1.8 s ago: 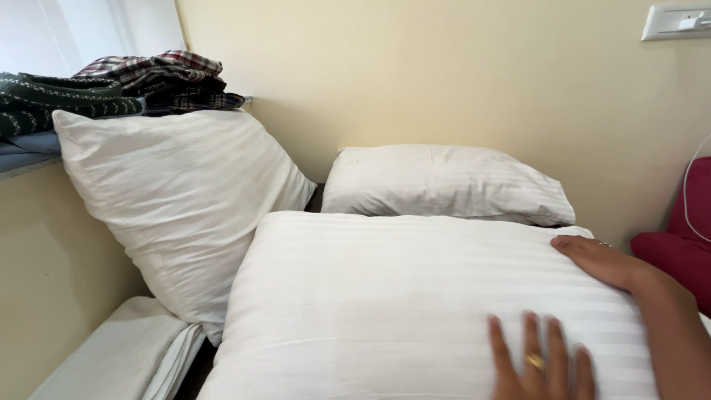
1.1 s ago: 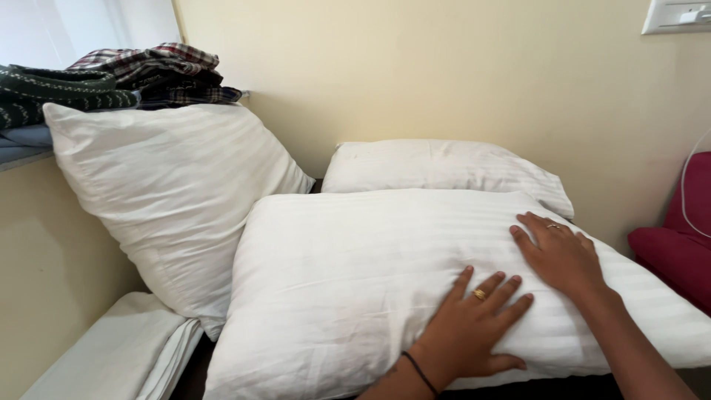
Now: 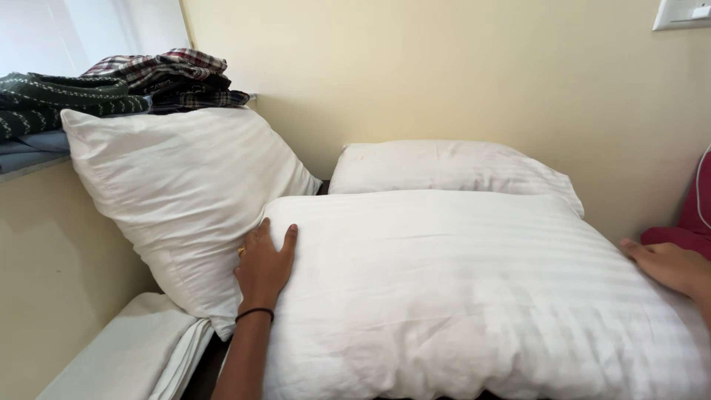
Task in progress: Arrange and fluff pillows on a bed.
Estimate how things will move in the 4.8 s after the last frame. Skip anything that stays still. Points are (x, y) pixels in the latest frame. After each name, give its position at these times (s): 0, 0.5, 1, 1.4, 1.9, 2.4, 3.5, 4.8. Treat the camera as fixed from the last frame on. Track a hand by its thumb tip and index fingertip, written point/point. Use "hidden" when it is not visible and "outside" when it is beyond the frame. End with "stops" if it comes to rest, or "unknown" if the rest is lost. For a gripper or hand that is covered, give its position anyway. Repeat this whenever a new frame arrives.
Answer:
white striped pillow: (455, 289) (466, 299) (457, 298) (456, 298) (448, 297) (448, 297) (448, 297) (442, 294)
left hand: (296, 230)/(264, 222) (289, 229)/(269, 223) (288, 227)/(269, 223) (304, 228)/(271, 225) (403, 242)/(373, 219) (410, 245)/(381, 221) (410, 245)/(384, 222) (391, 240)/(369, 216)
right hand: (623, 242)/(637, 262) (633, 254)/(641, 268) (457, 242)/(470, 219) (432, 251)/(443, 221) (432, 250)/(442, 220) (431, 250)/(440, 221) (557, 229)/(573, 227) (444, 286)/(477, 220)

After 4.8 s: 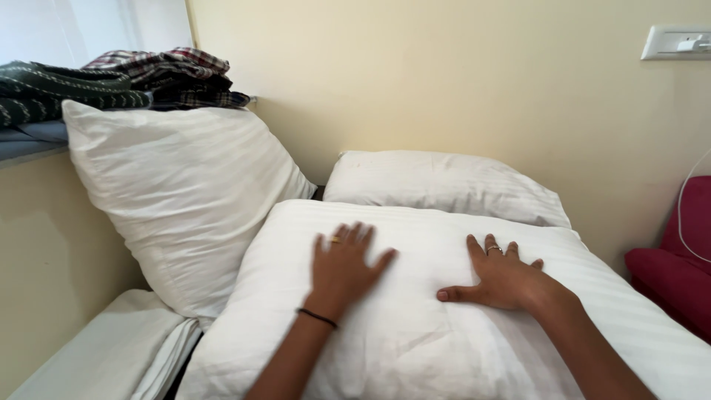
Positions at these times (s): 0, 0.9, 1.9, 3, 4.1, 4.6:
white striped pillow: (439, 309) (437, 307) (441, 324) stops
left hand: (389, 252)/(368, 226) (294, 238)/(278, 233) (378, 260)/(357, 236) (370, 249)/(353, 231) (466, 289)/(424, 251) (551, 350)/(497, 272)
right hand: (441, 301)/(475, 236) (449, 278)/(484, 246) (404, 275)/(399, 250) (555, 257)/(549, 253) (553, 257)/(551, 251) (494, 257)/(498, 243)

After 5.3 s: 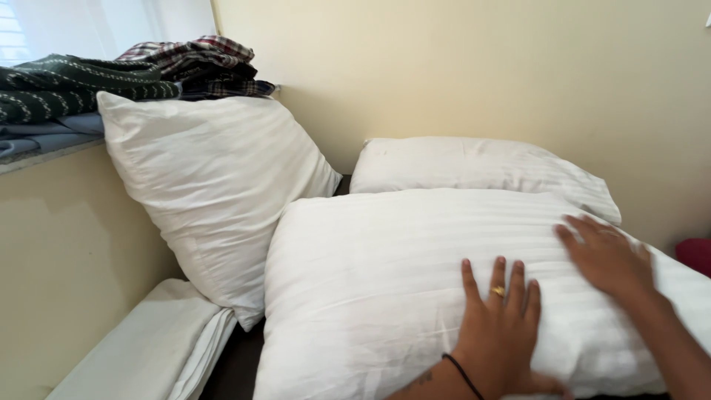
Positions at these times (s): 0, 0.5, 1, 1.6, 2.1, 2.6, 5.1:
white striped pillow: (472, 291) (478, 285) (498, 279) (489, 271) (498, 271) (510, 279) (554, 259)
left hand: (568, 386)/(527, 278) (544, 383)/(538, 295) (553, 369)/(544, 290) (367, 252)/(334, 227) (448, 341)/(423, 275) (448, 295)/(428, 278) (339, 148)/(352, 162)
right hand: (562, 234)/(575, 219) (658, 253)/(690, 287) (681, 247)/(696, 266) (539, 265)/(553, 244) (506, 324)/(491, 288) (537, 271)/(534, 247) unknown

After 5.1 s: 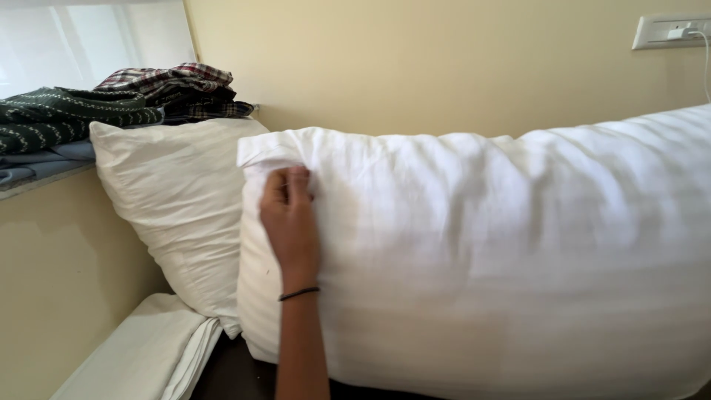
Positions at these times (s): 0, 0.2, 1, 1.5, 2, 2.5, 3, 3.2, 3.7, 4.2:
white striped pillow: (489, 261) (463, 245) (456, 263) (462, 264) (453, 261) stops
left hand: (294, 169)/(309, 181) (354, 202)/(347, 194) (396, 263)/(380, 239) (397, 265)/(381, 241) (396, 264)/(379, 240) (396, 263)/(379, 239) (468, 279)/(467, 252) (506, 308)/(509, 270) (431, 279)/(421, 243) (408, 274)/(404, 243)

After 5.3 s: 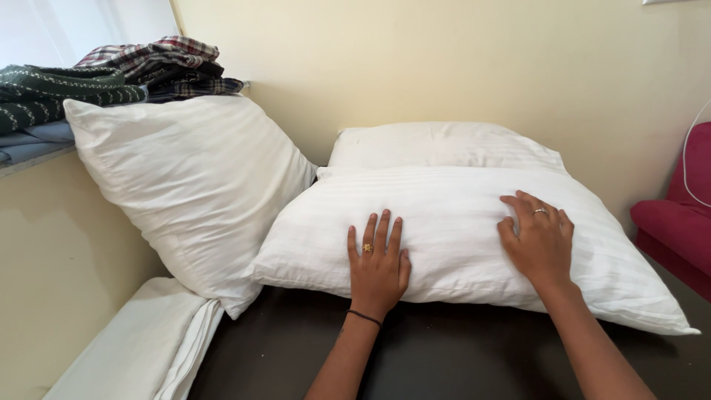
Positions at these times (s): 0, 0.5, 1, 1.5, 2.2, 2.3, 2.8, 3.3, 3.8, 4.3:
white striped pillow: (453, 236) (457, 238) (461, 239) (465, 291) (452, 290) stops
left hand: (403, 252)/(397, 219) (401, 238)/(399, 228) (401, 227)/(402, 229) (427, 245)/(428, 250) (424, 227)/(415, 224) (438, 233)/(421, 225) (478, 254)/(459, 226) (334, 220)/(319, 225) (396, 220)/(377, 221) (475, 246)/(453, 222)
right hand: (508, 221)/(507, 200) (529, 223)/(535, 206) (508, 213)/(513, 210) (509, 220)/(511, 222) (520, 216)/(517, 212) (527, 216)/(526, 212) stops

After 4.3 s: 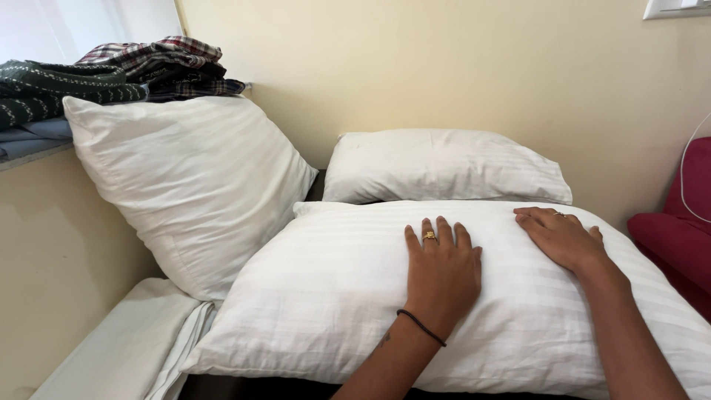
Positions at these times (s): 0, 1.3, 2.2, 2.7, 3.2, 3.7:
left hand: (473, 251)/(452, 226) (276, 228)/(262, 253) (268, 244)/(274, 226) (571, 353)/(454, 243) outside/(533, 289) (240, 204)/(237, 224)
right hand: (521, 221)/(523, 215) (607, 239)/(625, 267) unknown

